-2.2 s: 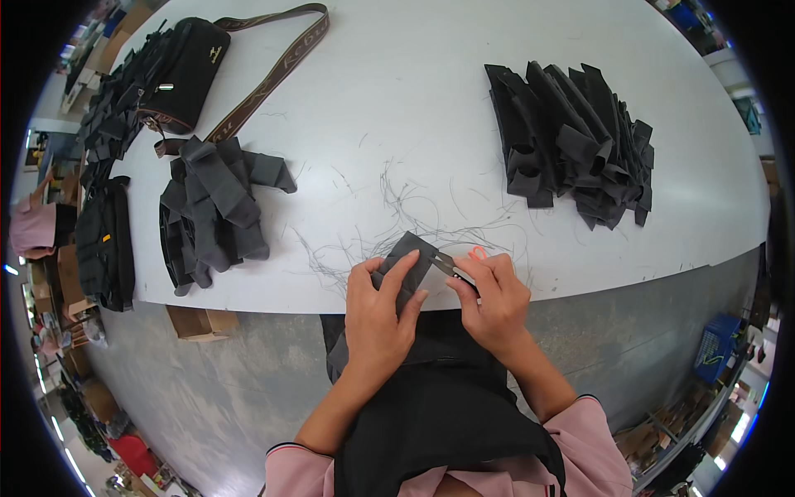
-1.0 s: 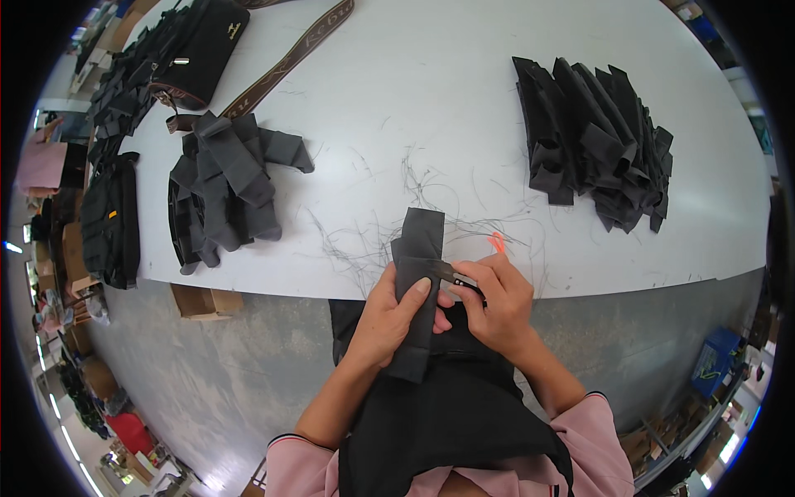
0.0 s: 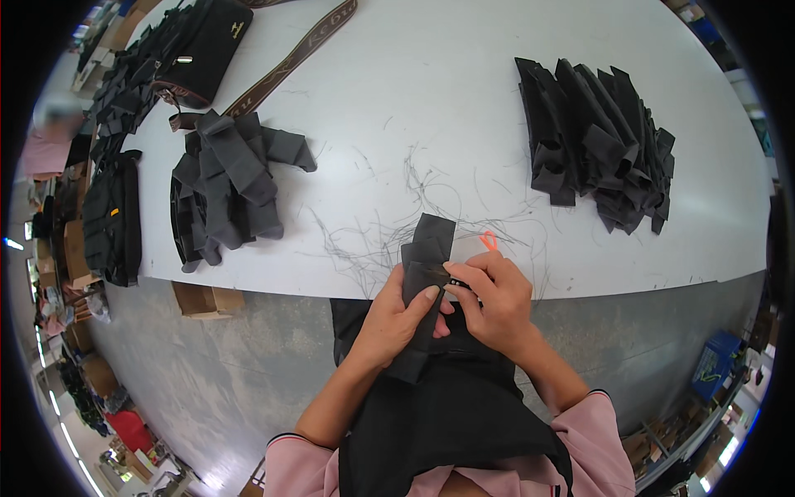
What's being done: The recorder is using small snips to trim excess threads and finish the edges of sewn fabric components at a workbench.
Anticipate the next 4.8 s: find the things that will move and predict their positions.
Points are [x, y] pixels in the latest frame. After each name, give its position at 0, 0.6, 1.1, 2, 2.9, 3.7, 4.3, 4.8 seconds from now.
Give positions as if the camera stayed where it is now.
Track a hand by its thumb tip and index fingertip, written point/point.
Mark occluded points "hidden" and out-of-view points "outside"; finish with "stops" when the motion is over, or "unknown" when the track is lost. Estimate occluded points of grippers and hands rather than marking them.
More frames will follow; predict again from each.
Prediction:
thread snips with orange cord: [450, 280] [447, 279] [455, 280] [435, 297] [443, 297] [449, 311] [439, 306] [476, 309]
dark gray sewn fabric strip: [422, 291] [426, 295] [423, 292] [421, 287] [423, 291] [415, 294] [410, 283] [404, 280]
left hand: [435, 288]/[432, 273] [439, 294]/[438, 272] [435, 291]/[433, 270] [423, 298]/[425, 284] [425, 309]/[428, 292] [390, 285]/[426, 288] [402, 283]/[413, 264] [405, 288]/[413, 269]
right hand: [456, 284]/[454, 265] [450, 284]/[448, 270] [439, 287]/[448, 274] [438, 305]/[435, 285] [447, 306]/[444, 288] [441, 320]/[442, 299] [450, 313]/[446, 295] [470, 312]/[473, 293]

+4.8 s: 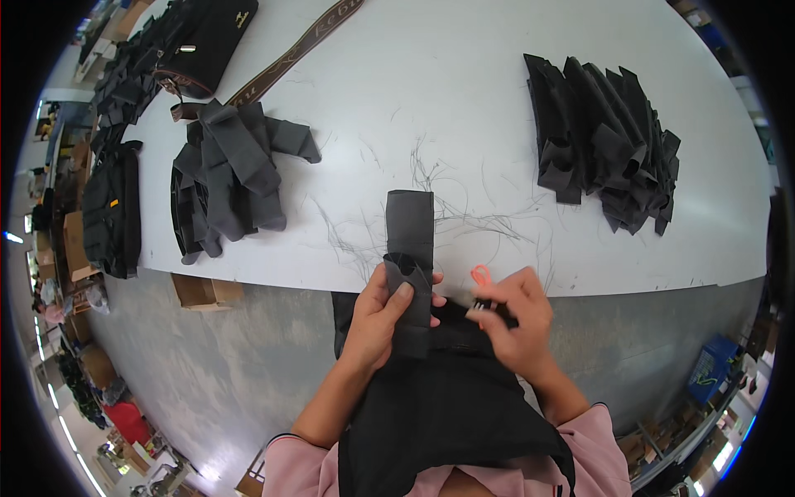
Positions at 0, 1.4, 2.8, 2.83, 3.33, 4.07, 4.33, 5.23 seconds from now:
thread snips with orange cord: [482, 304] [456, 276] [462, 258] [464, 255] [448, 310] [436, 312] [441, 318] [422, 314]
dark gray sewn fabric strip: [409, 273] [428, 274] [429, 275] [428, 273] [380, 227] [388, 231] stops
left hand: [410, 281]/[418, 263] [428, 297]/[414, 254] [427, 296]/[417, 257] [425, 291]/[417, 255] [369, 220]/[386, 211] [375, 217]/[395, 214] stops
right hand: [476, 308]/[479, 289] [457, 277]/[454, 261] [451, 269]/[455, 253] [450, 266]/[454, 249] [450, 320]/[450, 300] [442, 318]/[438, 302] [447, 320]/[443, 308] [434, 319]/[423, 306]

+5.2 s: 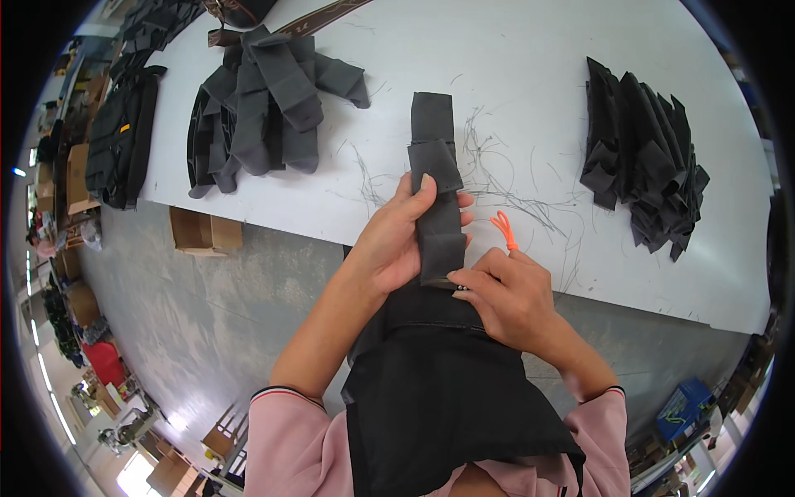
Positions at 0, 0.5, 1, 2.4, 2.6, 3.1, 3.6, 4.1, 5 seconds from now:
thread snips with orange cord: [457, 286] [474, 262] [491, 274] [452, 268] [487, 245] [532, 204] [500, 233] [488, 260] [490, 263]
dark gray sewn fabric strip: [437, 191] [443, 185] [427, 195] [435, 202] [441, 205] [455, 246] [426, 274] [437, 260] [442, 261]
left hand: [425, 173]/[444, 175] [438, 174]/[451, 173] [426, 170]/[433, 168] [431, 181]/[442, 180] [433, 184]/[445, 182] [454, 271]/[439, 237] [447, 262]/[434, 239] [450, 270]/[432, 249] [457, 280]/[440, 252]
right hand: [466, 293]/[461, 277] [461, 267]/[462, 238] [481, 284]/[492, 258] [461, 281]/[465, 262] [477, 258]/[486, 235] [498, 202]/[498, 205] [471, 234]/[481, 213] [481, 269]/[490, 249] [485, 272]/[494, 252]

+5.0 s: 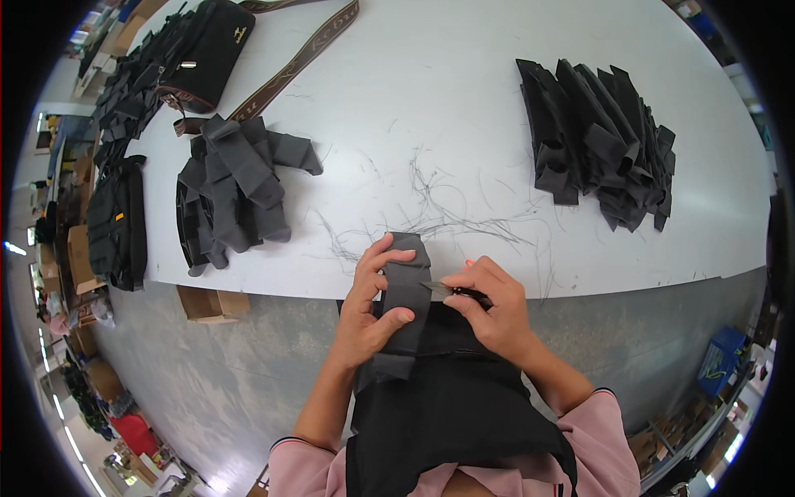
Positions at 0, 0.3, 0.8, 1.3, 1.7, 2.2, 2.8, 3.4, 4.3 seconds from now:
thread snips with orange cord: [452, 292] [442, 295] [460, 276] [461, 286] [483, 270] [457, 274] [460, 289] [472, 295] [449, 292]
dark gray sewn fabric strip: [405, 301] [409, 304] [389, 293] [417, 271] [414, 281] [422, 298] [420, 287] [420, 285] [420, 280]
left hand: [420, 315]/[403, 293] [427, 322]/[400, 300] [391, 260]/[382, 266] [396, 278]/[387, 260] [413, 276]/[412, 270] [416, 281]/[421, 272] [427, 290]/[421, 289] [429, 289]/[422, 288] [436, 293]/[427, 292]
right hand: [450, 301]/[452, 282] [439, 304]/[443, 284] [445, 295]/[455, 277] [435, 295]/[440, 292] [465, 279]/[472, 260] [449, 287]/[449, 270] [457, 297]/[464, 276] [463, 298]/[473, 280] [452, 297]/[456, 279]

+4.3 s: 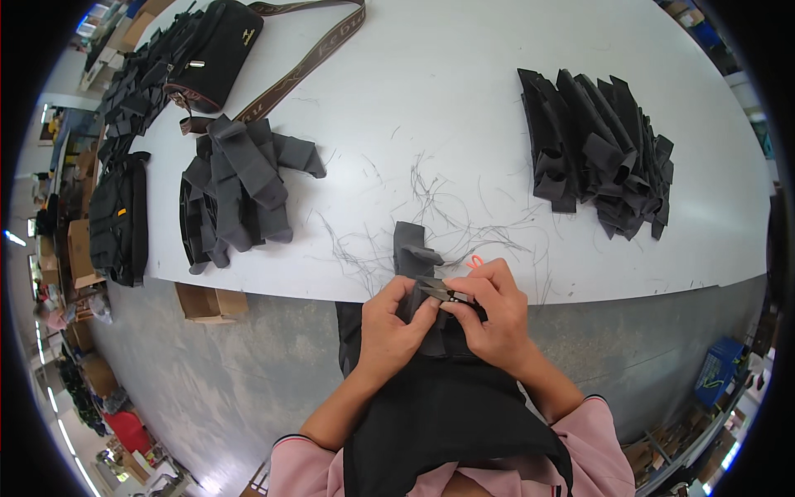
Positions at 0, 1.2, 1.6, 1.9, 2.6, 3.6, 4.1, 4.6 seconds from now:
thread snips with orange cord: [447, 294] [466, 249] [466, 302] [456, 302] [453, 310] [440, 312] [479, 331] [550, 194]
dark gray sewn fabric strip: [419, 283] [415, 278] [415, 279] [418, 282] [423, 288] [421, 289] [417, 317] [230, 208]
left hand: [434, 296]/[425, 295] [414, 263]/[423, 264] [411, 255]/[423, 261] [414, 257]/[424, 263] [424, 264]/[431, 274] [424, 265]/[430, 276] [410, 280]/[420, 289] [177, 222]/[228, 220]
right hand: [450, 300]/[454, 282] [444, 254]/[448, 248] [460, 309]/[463, 290] [462, 310]/[464, 293] [443, 324]/[450, 304] [448, 320]/[450, 304] [464, 334]/[470, 313] [541, 190]/[544, 177]

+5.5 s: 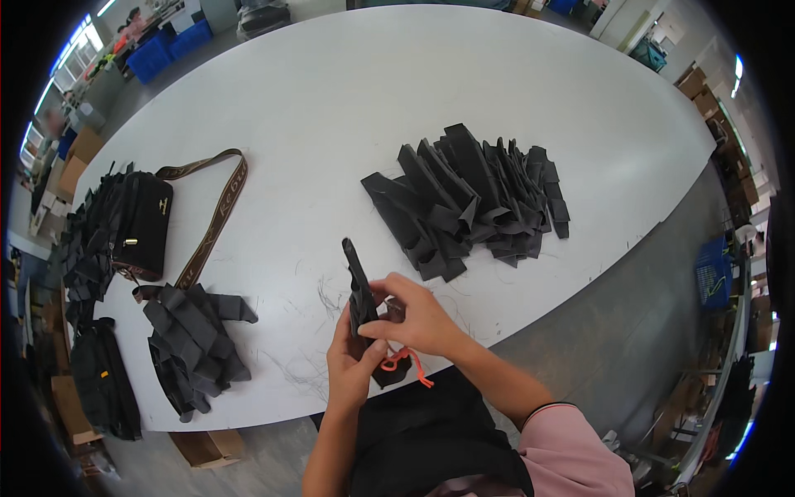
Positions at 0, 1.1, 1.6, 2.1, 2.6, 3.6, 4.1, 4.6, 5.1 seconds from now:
thread snips with orange cord: [390, 318] [378, 361] [377, 366] [382, 364] [371, 390] [379, 389] [396, 372] [380, 388] [390, 382]
dark gray sewn fabric strip: [363, 304] [355, 376] [360, 377] [365, 378] [362, 410] [369, 404] [361, 359] [337, 362] [337, 360]
left hand: [383, 343]/[360, 299] [328, 350]/[352, 365] [335, 353]/[358, 367] [340, 358]/[360, 371] [347, 367]/[366, 388] [354, 372]/[369, 389] [376, 404]/[361, 370] [364, 390]/[339, 369] [364, 390]/[339, 368]
right hand: [365, 332]/[366, 289] [382, 370]/[373, 343] [386, 371]/[374, 358] [385, 373]/[374, 357] [387, 391]/[372, 391] [397, 390]/[373, 383] [392, 370]/[377, 364] [396, 394]/[378, 379] [396, 386]/[387, 372]

